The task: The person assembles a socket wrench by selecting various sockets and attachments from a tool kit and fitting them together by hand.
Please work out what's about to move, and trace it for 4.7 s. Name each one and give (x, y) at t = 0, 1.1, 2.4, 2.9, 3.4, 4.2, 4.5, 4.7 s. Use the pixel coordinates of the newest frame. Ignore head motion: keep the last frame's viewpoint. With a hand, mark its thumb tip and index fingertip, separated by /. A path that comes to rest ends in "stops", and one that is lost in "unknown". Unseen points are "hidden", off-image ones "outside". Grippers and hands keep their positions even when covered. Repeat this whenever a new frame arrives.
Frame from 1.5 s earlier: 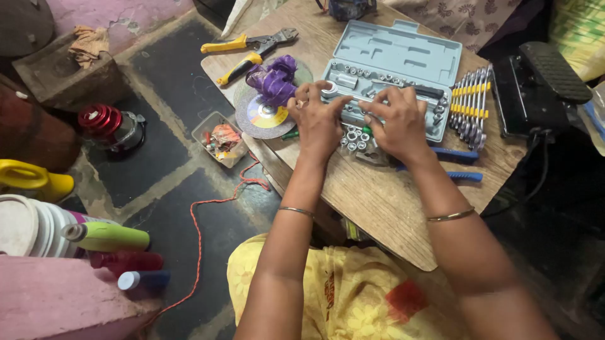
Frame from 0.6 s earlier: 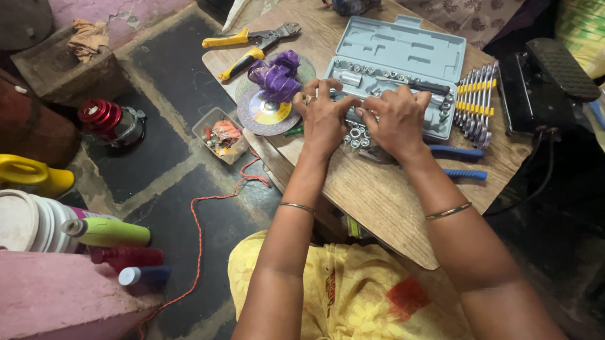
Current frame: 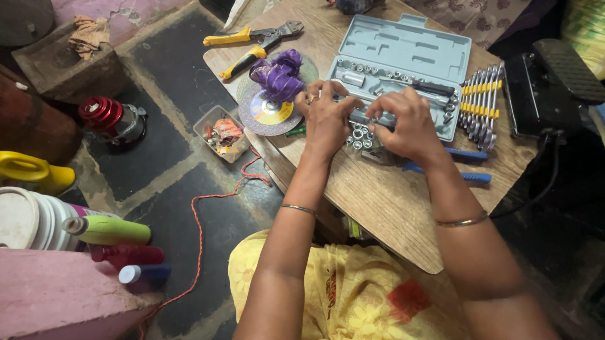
left hand: (348, 112)/(360, 107) (338, 117)/(348, 105) (340, 114)/(347, 108) (341, 114)/(349, 110) (339, 121)/(358, 113) (358, 111)/(353, 110) (358, 110)/(354, 110) (356, 108)/(353, 103)
right hand: (370, 130)/(371, 117) (355, 116)/(355, 106) (352, 114)/(357, 113) (355, 117)/(359, 113) (373, 116)/(369, 110) (374, 133)/(367, 129) (373, 120)/(368, 117) (373, 117)/(369, 113)

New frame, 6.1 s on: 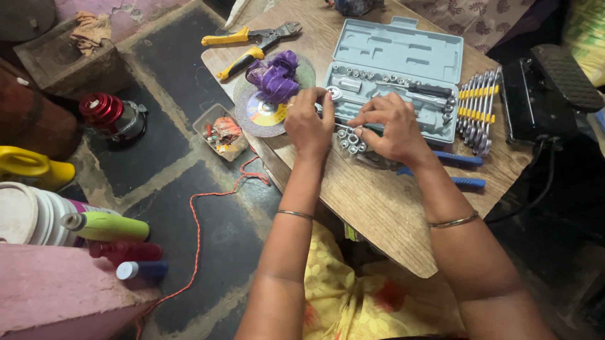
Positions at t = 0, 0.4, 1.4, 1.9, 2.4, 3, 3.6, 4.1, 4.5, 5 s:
chrome ratchet wrench: (371, 105) (369, 106) (375, 105) (377, 104) (381, 101) (378, 101) (380, 102) (379, 103) (379, 100) (387, 89)
left hand: (329, 95)/(326, 95) (312, 99)/(315, 87) (321, 107)/(324, 105) (323, 99)/(325, 100) (326, 101)/(326, 95) (332, 142)/(330, 127) (328, 107)/(339, 86) (333, 100)/(339, 80) (319, 96)/(318, 74) (335, 96)/(321, 74)
right hand: (356, 134)/(351, 125) (361, 129)/(355, 125) (380, 109)/(375, 108) (379, 108)/(375, 105) (380, 107)/(377, 101) (382, 106)/(377, 100) (393, 104)/(393, 101) (386, 109)/(389, 104) (393, 101)/(390, 100) (411, 93)/(404, 99)

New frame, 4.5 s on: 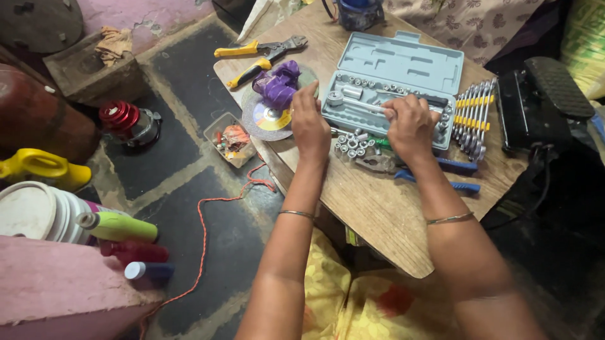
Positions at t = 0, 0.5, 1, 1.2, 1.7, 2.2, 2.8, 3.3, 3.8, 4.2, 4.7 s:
chrome ratchet wrench: (373, 109) (382, 98) (372, 102) (372, 105) (371, 106) (372, 110) (380, 90) (366, 111) (335, 131) stops
left hand: (315, 104)/(314, 82) (330, 104)/(317, 82) (328, 104)/(326, 103) (327, 107)/(324, 103) (331, 107)/(320, 108) (333, 104)/(324, 104) (337, 66)/(345, 51) (324, 76)/(341, 70) (346, 80)/(361, 88) (344, 78)/(350, 94) (347, 79)/(353, 94)
right hand: (387, 109)/(384, 109) (404, 102)/(397, 107) (392, 102)/(390, 104) (387, 106)/(387, 105) (387, 105)/(388, 105) (401, 100)/(391, 107) (401, 91)/(395, 96) (382, 76)/(370, 63) (364, 90)/(364, 81) (360, 92)/(364, 85) (360, 92)/(365, 87)

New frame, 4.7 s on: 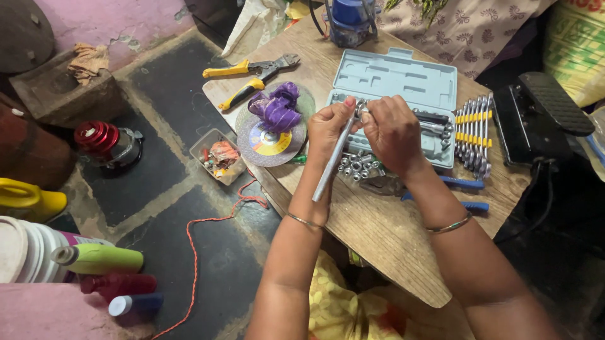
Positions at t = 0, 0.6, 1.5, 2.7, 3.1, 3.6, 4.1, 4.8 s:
left hand: (349, 101)/(354, 114) (355, 105)/(356, 117) (353, 106)/(351, 96) (357, 108)/(362, 98) (352, 106)/(355, 95) (353, 106)/(356, 95) stops
right hand: (364, 115)/(369, 110) (371, 113)/(370, 123) (369, 111)/(370, 117) (372, 111)/(374, 120) (366, 118)/(370, 113) (368, 114)/(375, 119) (366, 119)/(370, 113) (362, 116)/(372, 113)

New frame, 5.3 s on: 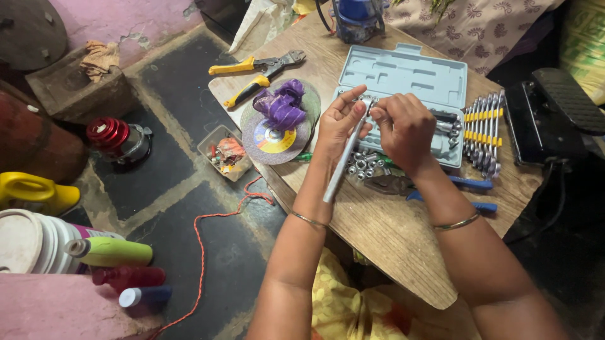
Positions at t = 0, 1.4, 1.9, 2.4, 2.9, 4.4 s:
chrome ratchet wrench: (347, 151) (383, 131) (382, 133) (381, 136) (384, 122) (427, 85)
left hand: (361, 105)/(364, 90) (341, 100)/(353, 77) (344, 105)/(348, 88) (352, 109)/(349, 99) (321, 95)/(348, 89) (380, 175)/(390, 161)
right hand: (372, 108)/(382, 111) (387, 123)/(368, 132) (384, 128)/(368, 138) (381, 135)/(367, 141) (378, 128)/(380, 113) (427, 88)/(426, 85)

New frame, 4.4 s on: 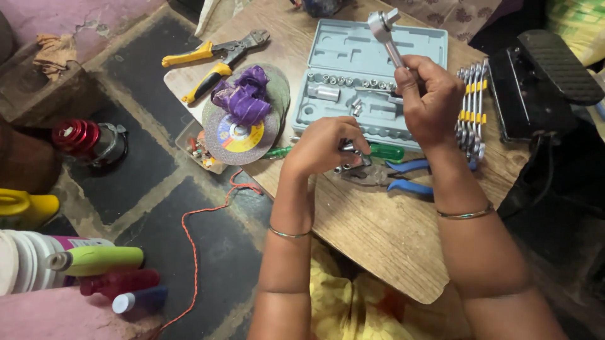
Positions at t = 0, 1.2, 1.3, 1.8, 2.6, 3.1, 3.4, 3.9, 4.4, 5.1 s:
chrome ratchet wrench: (400, 62) (352, 90) (350, 93) (350, 98) (356, 96) (355, 97) (353, 99) (361, 97) (413, 63) (410, 68)
small chrome socket: (348, 146) (318, 81) (318, 80) (313, 82) (310, 83) (316, 84) (314, 86) (320, 87) (316, 93) hidden
left hand: (357, 166)/(366, 150) (311, 86)/(315, 76) (311, 86)/(313, 78) (312, 86)/(311, 87) (303, 85)/(308, 66) (315, 86)/(315, 83) (311, 87)/(313, 86) (311, 85)/(316, 81) (304, 86)/(315, 82) (377, 179)/(378, 167)
right hand: (400, 67)/(399, 63) (359, 94)/(356, 97) (355, 97)/(354, 98) (349, 101)/(349, 98) (359, 96)/(351, 100) (356, 102)/(353, 95) (352, 105)/(349, 97) (364, 94)/(354, 99) (418, 69)/(418, 65) (411, 69)/(415, 67)

